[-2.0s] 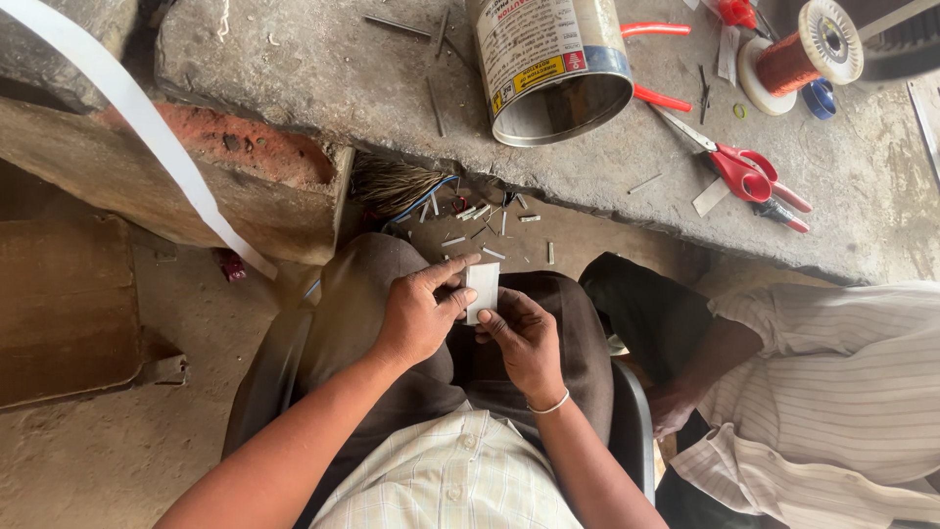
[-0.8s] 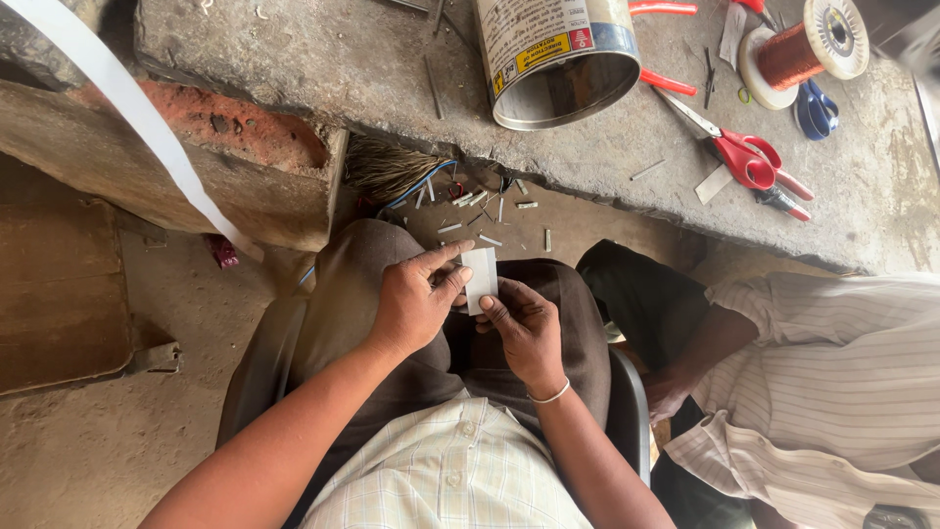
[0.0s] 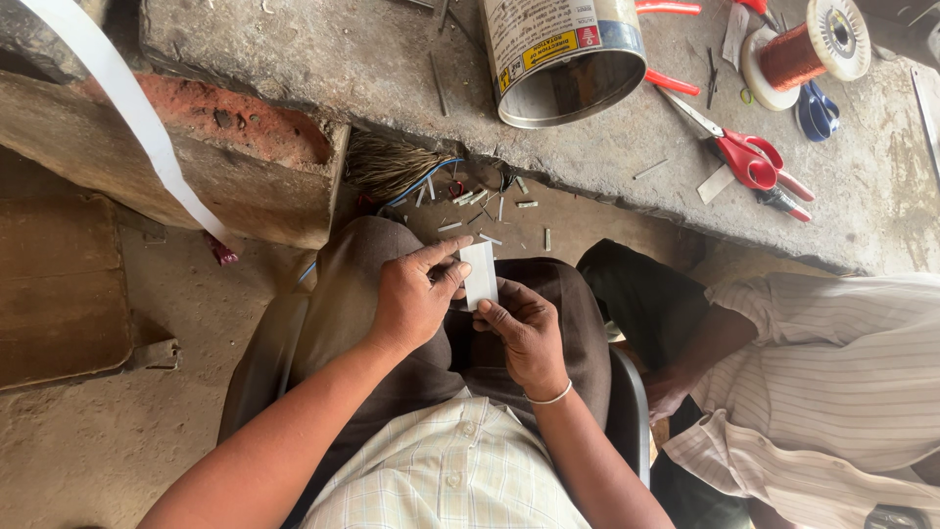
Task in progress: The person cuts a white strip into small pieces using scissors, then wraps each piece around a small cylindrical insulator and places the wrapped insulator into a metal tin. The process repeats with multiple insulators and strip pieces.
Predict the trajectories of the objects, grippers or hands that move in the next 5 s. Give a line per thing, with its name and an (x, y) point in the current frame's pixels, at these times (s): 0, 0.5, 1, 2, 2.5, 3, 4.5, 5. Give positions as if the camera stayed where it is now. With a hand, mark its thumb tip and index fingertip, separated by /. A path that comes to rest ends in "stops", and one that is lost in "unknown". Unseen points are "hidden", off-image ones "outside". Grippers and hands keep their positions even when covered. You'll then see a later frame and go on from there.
red-handled scissors: (730, 144) (730, 144) (730, 144) (508, 333) (491, 334) (491, 335) (502, 328) (534, 311)
small white strip piece: (479, 275) (483, 278) (479, 275) (468, 243) (471, 249) (473, 253) (490, 277) (486, 275)
small white strip piece: (476, 275) (481, 277) (476, 275) (466, 243) (470, 249) (472, 252) (489, 277) (485, 275)
left hand: (469, 267)/(472, 239) (476, 279)/(472, 281) (474, 273)/(475, 274) (456, 243)/(455, 241) (462, 249)/(457, 246) (464, 251)/(459, 249) (483, 273)/(483, 275) (481, 272)/(484, 276)
right hand: (485, 304)/(480, 282) (485, 304)/(483, 283) (785, 156)/(776, 127) (516, 367)/(497, 336) (493, 373)/(475, 338) (492, 374)/(475, 350) (497, 365)/(481, 347) (520, 354)/(510, 331)

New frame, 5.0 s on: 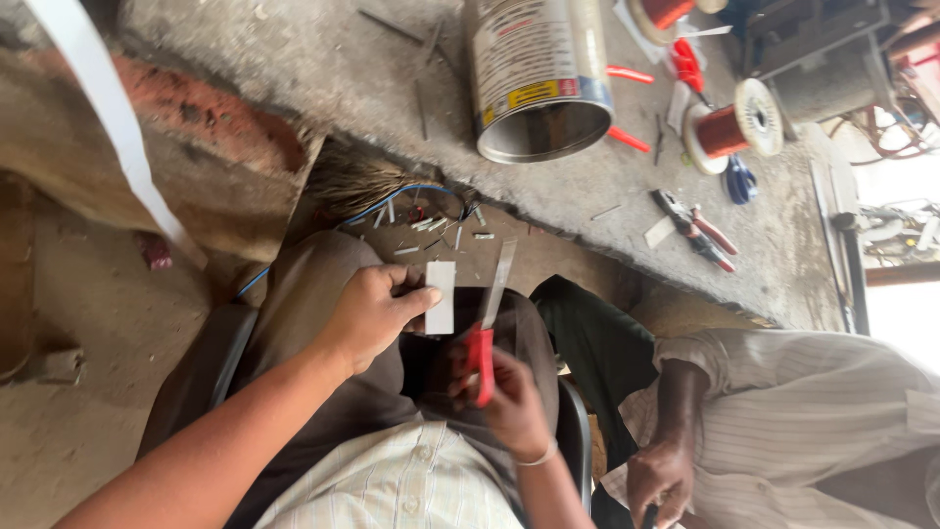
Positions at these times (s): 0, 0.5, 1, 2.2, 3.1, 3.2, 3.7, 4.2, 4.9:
red-handled scissors: (485, 335) (648, 216) (645, 208) stops
small white strip piece: (441, 297) (443, 308) (476, 303) (442, 306) (455, 335) (455, 352) (444, 343) (447, 353) (449, 354)
small white strip piece: (439, 297) (436, 306) (446, 301) (404, 63) stops
left hand: (436, 293)/(439, 297) (436, 307)/(440, 268) (449, 302)/(454, 252) (442, 293)/(442, 271) (456, 322)/(458, 297) (459, 327)/(459, 285) (449, 332)/(457, 311) (455, 329)/(458, 313) (464, 329)/(463, 318)
right hand: (468, 378)/(459, 355) (656, 237)/(669, 228) (474, 308)/(482, 261) (445, 332)/(456, 292) (468, 322)/(473, 301) (488, 313)/(476, 295) (471, 326)/(473, 322) (466, 336)/(469, 331) (464, 338)/(463, 323)

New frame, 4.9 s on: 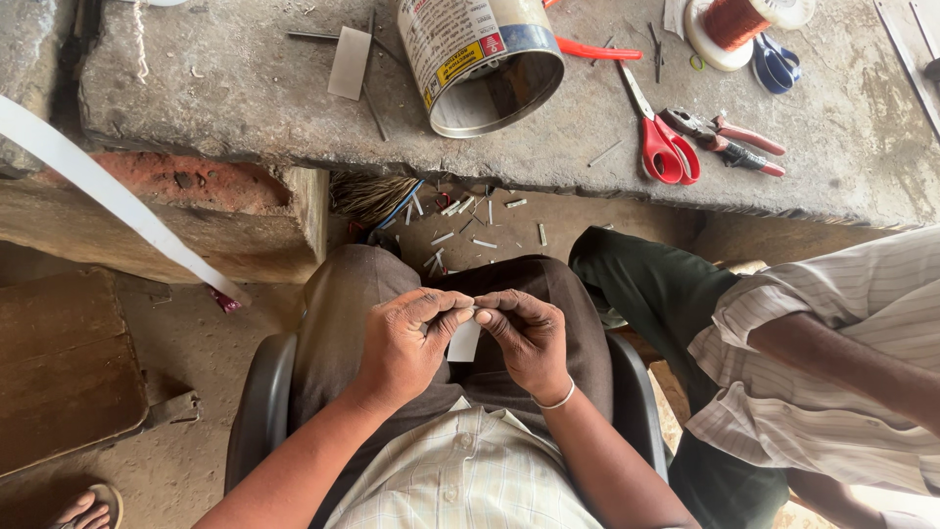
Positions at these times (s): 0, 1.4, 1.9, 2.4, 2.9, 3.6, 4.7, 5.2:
small white strip piece: (464, 336) (466, 332) (463, 328) (465, 335) (464, 332) (470, 314) stops
left hand: (469, 310)/(466, 299) (459, 310)/(466, 311) (463, 316)/(463, 315) (466, 322)/(468, 322) (465, 321)/(468, 322) (471, 315)/(465, 305) (470, 314)/(469, 309) (468, 319)/(465, 313)

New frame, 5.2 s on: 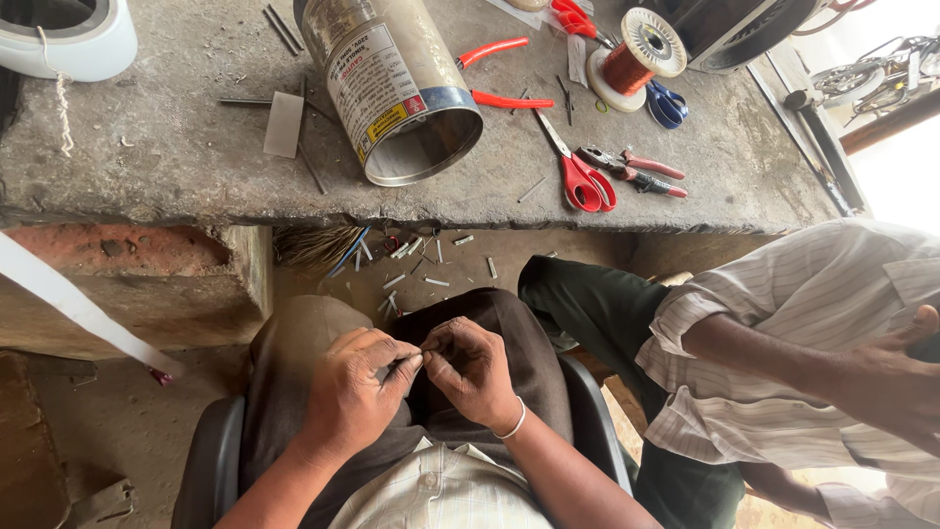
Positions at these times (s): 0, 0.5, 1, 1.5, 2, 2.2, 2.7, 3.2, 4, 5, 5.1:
small white strip piece: (420, 354) (417, 353) (421, 352) (418, 352) (422, 368) (423, 370) (419, 363) (451, 369) (422, 338) (407, 342) (405, 342)
left hand: (418, 359)/(414, 354) (417, 359)/(412, 354) (420, 360)/(417, 353) (419, 355)/(412, 352) (419, 348)/(416, 345) (418, 357)/(418, 346) (422, 366)/(415, 350) (405, 343)/(430, 341) (396, 336)/(398, 325) stops
right hand: (428, 355)/(429, 350) (422, 351)/(424, 346) (427, 350)/(425, 341) (453, 337)/(448, 329) (437, 347)/(435, 341) (432, 350)/(434, 345) (430, 364)/(433, 352) (468, 367)/(471, 368) (428, 358)/(437, 319) (409, 367)/(397, 349) (407, 376)/(395, 353)

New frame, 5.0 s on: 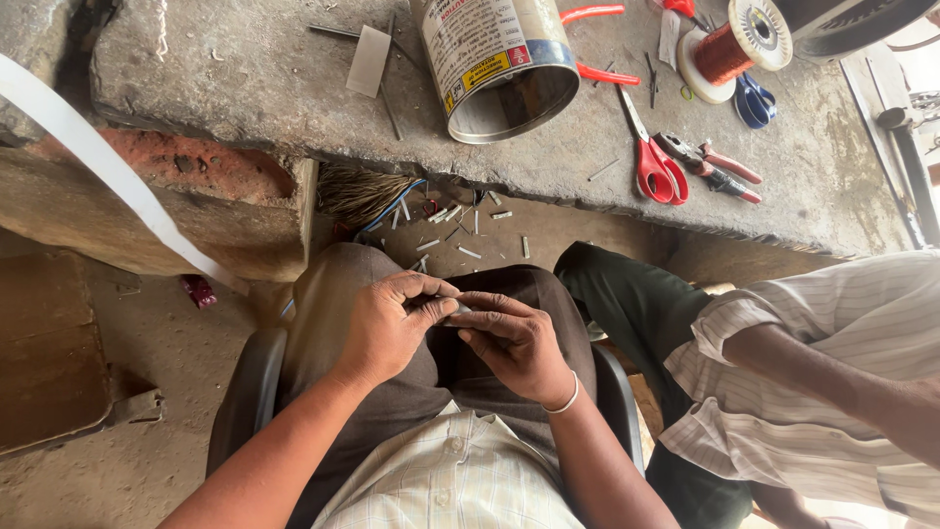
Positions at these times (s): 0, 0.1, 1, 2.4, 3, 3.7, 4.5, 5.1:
small white strip piece: (461, 309) (460, 308) (424, 274) (483, 108) hidden hidden hidden hidden
left hand: (451, 302)/(450, 291) (450, 299)/(449, 291) (417, 269)/(422, 260) (434, 300)/(433, 285) (434, 304)/(433, 289) (436, 309)/(437, 293) (438, 315)/(441, 300) (439, 317)/(441, 301)
right hand: (459, 333)/(452, 314) (457, 341)/(450, 317) (433, 309)/(420, 280) (478, 115)/(475, 89) (477, 109)/(477, 89) (473, 91)/(481, 69) (474, 83)/(483, 87) (477, 86)/(485, 88)

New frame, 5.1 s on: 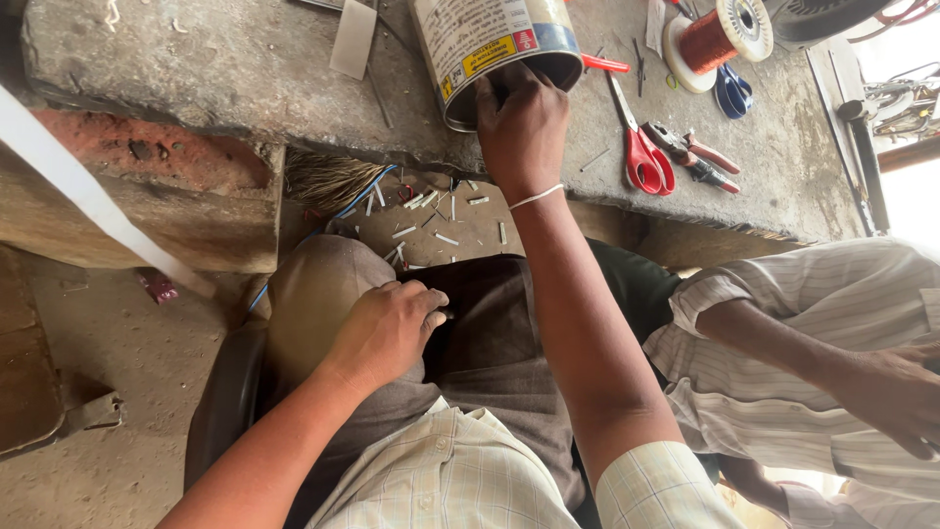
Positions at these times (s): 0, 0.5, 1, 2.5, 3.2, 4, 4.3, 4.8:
small white strip piece: (352, 38) (352, 38) (352, 38) (352, 38) (352, 38) (410, 4) (445, 241) (481, 298)
left hand: (440, 320)/(441, 303) (441, 320)/(442, 302) (444, 324)/(444, 304) (441, 332)/(443, 309) (441, 266)/(445, 251) (394, 5)/(388, 15) (450, 243)/(448, 231) (481, 304)/(475, 272)
right hand: (483, 80)/(491, 82) (499, 79)/(511, 60) (480, 101)/(499, 90) (502, 79)/(504, 63) (512, 223)/(524, 222) (484, 303)/(485, 282) (481, 282)/(470, 273) (487, 292)/(488, 300)

